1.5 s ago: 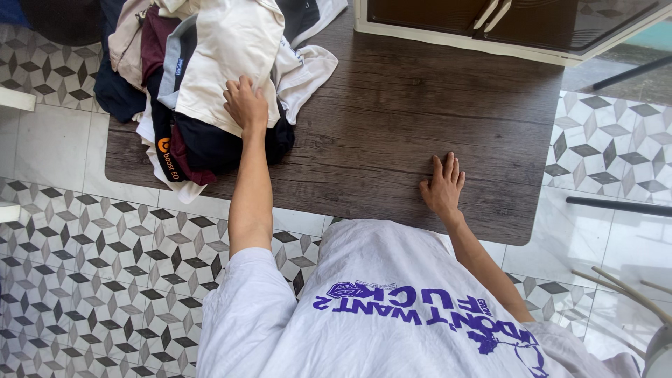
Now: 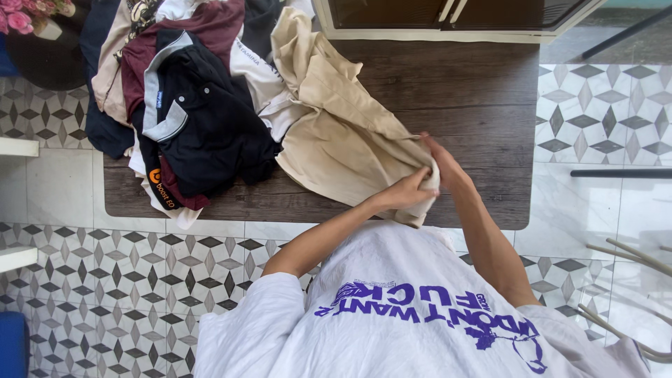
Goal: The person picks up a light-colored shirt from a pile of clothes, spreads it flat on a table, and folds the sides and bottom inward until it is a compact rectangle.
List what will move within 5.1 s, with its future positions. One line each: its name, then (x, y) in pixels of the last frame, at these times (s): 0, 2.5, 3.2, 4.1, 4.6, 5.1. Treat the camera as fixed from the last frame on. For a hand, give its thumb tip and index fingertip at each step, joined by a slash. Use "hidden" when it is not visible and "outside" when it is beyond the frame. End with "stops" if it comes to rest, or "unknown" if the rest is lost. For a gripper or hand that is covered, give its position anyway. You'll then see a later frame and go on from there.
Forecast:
beige T-shirt: (344, 131) (420, 91) (409, 115) (405, 118) (416, 97) (464, 96)
left hand: (435, 187)/(433, 166) (241, 69)/(262, 33) (324, 16)/outside (307, 157)/(314, 157) (282, 106)/(294, 103) outside
right hand: (426, 137)/(412, 143) (600, 73)/(609, 42) (512, 43)/(527, 26) (494, 160)/(497, 157) (573, 90)/(579, 88) (630, 91)/(645, 45)

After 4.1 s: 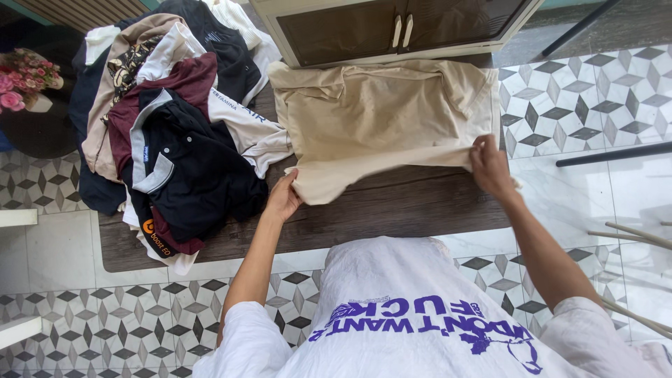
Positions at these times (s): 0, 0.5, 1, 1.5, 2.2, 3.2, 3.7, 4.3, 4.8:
beige T-shirt: (383, 121) (385, 100) (423, 92) (405, 46) (423, 81) (380, 131) (386, 147) (386, 158) (386, 158)
left hand: (295, 172)/(303, 171) (257, 127)/(270, 123) (170, 37)/(199, 37) unknown
right hand: (475, 149)/(478, 145) (529, 70)/(535, 68) (572, 64)/(577, 20) (588, 51)/(599, 9) (572, 65)/(578, 32) (503, 174)/(498, 161) (480, 218)/(470, 208) (463, 214)/(463, 204) (438, 216)/(440, 187)

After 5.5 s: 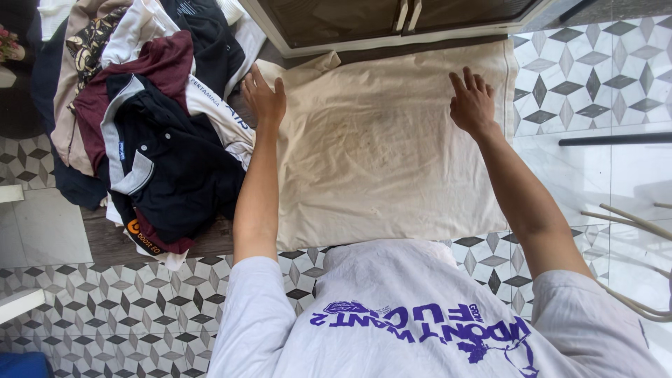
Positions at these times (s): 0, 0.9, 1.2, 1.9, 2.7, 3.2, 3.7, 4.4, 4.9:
beige T-shirt: (386, 149) (394, 157) (395, 152) (392, 148) (390, 151) (391, 150) (390, 150) (386, 143) (385, 134)
left hand: (281, 82)/(256, 66) (298, 104)/(290, 91) (277, 57)/(270, 56) (271, 126)/(264, 106) (261, 127)/(261, 128) (246, 130)/(244, 122) (269, 106)/(259, 96) (312, 111)/(295, 89) (319, 147)/(299, 129)
right hand: (455, 102)/(454, 74) (450, 104)/(458, 73) (446, 101)/(455, 72) (450, 101)/(465, 76) (454, 103)/(469, 77) (455, 102)/(469, 76) (451, 101)/(465, 77) (440, 100)/(453, 76) (446, 139)/(462, 117)

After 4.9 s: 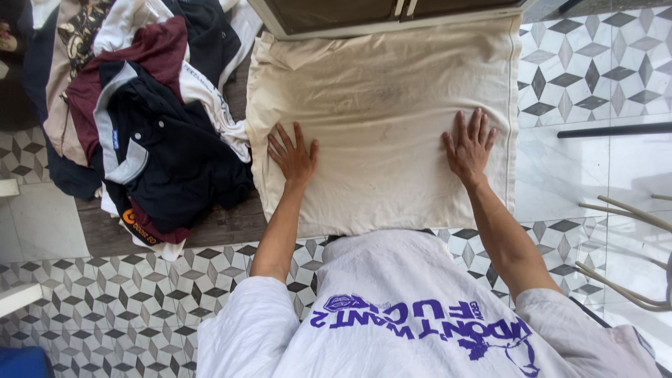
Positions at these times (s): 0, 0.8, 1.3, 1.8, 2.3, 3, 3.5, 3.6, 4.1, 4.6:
beige T-shirt: (383, 128) (386, 119) (387, 120) (385, 122) (383, 110) (382, 111) (382, 111) (381, 109) (384, 100) (385, 106)
left hand: (316, 141)/(295, 123) (304, 190)/(286, 171) (274, 236)/(268, 235) (293, 238)/(294, 235) (265, 196)/(273, 191) (268, 189)/(273, 187) (259, 146)/(263, 151) (260, 136)/(263, 141) (254, 121)/(258, 119) (278, 183)/(274, 172)
right hand: (446, 133)/(461, 111) (460, 171)/(475, 148) (519, 209)/(542, 198) (500, 208)/(505, 212) (529, 160)/(539, 157) (517, 151)/(514, 152) (515, 145)/(513, 150) (514, 137)/(513, 147) (509, 116)/(503, 115) (459, 179)/(452, 164)

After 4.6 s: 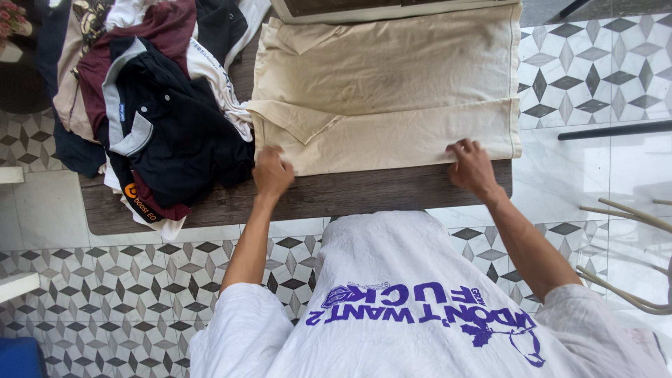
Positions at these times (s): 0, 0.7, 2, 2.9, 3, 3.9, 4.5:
left hand: (280, 161)/(277, 149) (267, 183)/(258, 168) (280, 187)/(275, 177) (279, 184)/(276, 182) (278, 181)/(276, 183) (274, 179)/(272, 184) (272, 181)/(271, 184)
right hand: (457, 161)/(450, 146) (455, 162)/(449, 152) (336, 85)/(333, 67) (288, 100)/(283, 101) (289, 102)/(283, 101) (318, 72)/(319, 64) (338, 79)/(341, 70)

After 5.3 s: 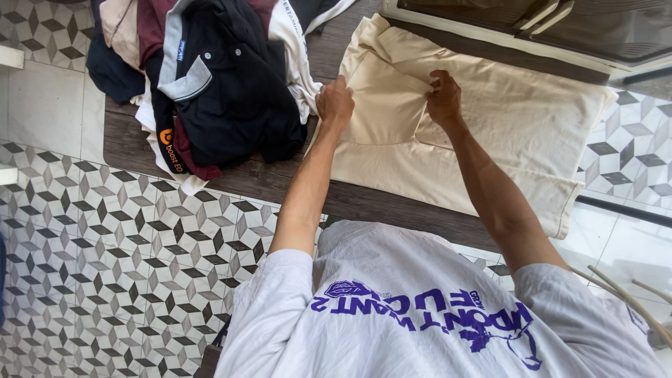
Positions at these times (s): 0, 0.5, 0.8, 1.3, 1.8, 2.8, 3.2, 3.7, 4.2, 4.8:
beige T-shirt: (457, 128) (454, 128) (458, 129) (458, 153) (448, 161) (445, 162) (447, 162) (465, 162) (460, 163) (460, 156)
left hand: (355, 94)/(346, 88) (373, 126)/(367, 99) (379, 153)/(372, 125) (362, 176)/(359, 153) (387, 179)/(386, 154) (409, 205)/(411, 178) (371, 189)/(364, 165) (357, 186)/(342, 164) (349, 164)/(339, 156) (360, 108)/(351, 92)
right hand: (429, 94)/(432, 74) (396, 131)/(402, 106) (401, 154)/(410, 129) (483, 195)/(489, 175) (457, 195)/(475, 177) (518, 220)/(539, 205) (486, 215)/(503, 197) (498, 222)/(518, 204) (491, 217)/(505, 202) (441, 143)/(442, 128)

